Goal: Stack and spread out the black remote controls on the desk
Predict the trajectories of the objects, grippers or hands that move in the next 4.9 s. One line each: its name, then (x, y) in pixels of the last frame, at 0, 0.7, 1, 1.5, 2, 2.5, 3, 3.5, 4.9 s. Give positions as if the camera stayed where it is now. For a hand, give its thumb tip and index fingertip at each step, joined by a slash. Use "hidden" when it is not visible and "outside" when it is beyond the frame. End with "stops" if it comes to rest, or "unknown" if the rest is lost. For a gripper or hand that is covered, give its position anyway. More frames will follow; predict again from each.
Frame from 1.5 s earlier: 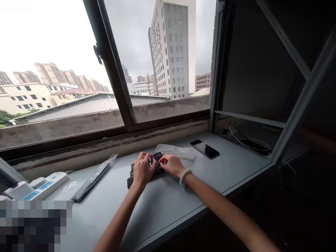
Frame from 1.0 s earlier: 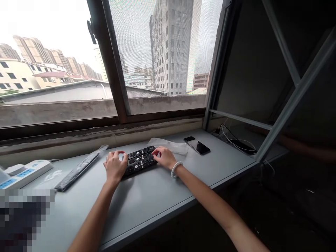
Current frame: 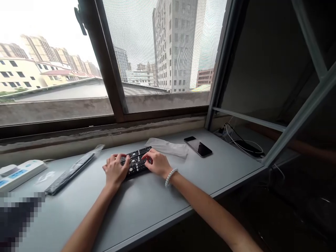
left hand: (128, 157)/(126, 157) (111, 158)/(117, 157) (115, 155)/(117, 154) (121, 157)/(120, 160) (118, 157)/(117, 159) (116, 159)/(115, 159) (115, 158)/(113, 157) (114, 157)/(113, 156) (134, 165)/(130, 158)
right hand: (146, 162)/(142, 161) (150, 158)/(148, 156) (149, 159)/(146, 157) (154, 156)/(151, 154) (156, 153)/(154, 150) (158, 155)/(154, 153) (158, 152)/(154, 153) (159, 154)/(155, 153) (148, 165)/(148, 160)

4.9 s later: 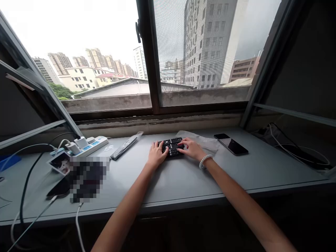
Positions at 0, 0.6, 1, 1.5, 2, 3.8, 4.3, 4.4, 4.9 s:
left hand: (167, 148)/(163, 142) (171, 148)/(162, 142) (170, 146)/(164, 141) (169, 147)/(166, 142) (160, 144)/(159, 143) unknown

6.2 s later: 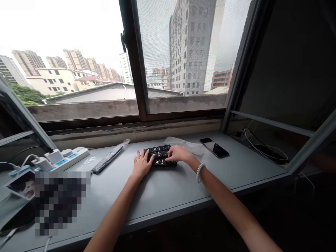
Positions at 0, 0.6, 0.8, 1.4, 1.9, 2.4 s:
left hand: (153, 157)/(149, 150) (154, 154)/(150, 147) (151, 151)/(146, 146) (146, 151)/(142, 147) (146, 151)/(142, 147) (157, 158)/(151, 150)
right hand: (165, 160)/(169, 160) (165, 161)/(165, 152) (164, 159)/(166, 150) (172, 149)/(168, 147) (172, 148)/(169, 146) (168, 151)/(170, 149)

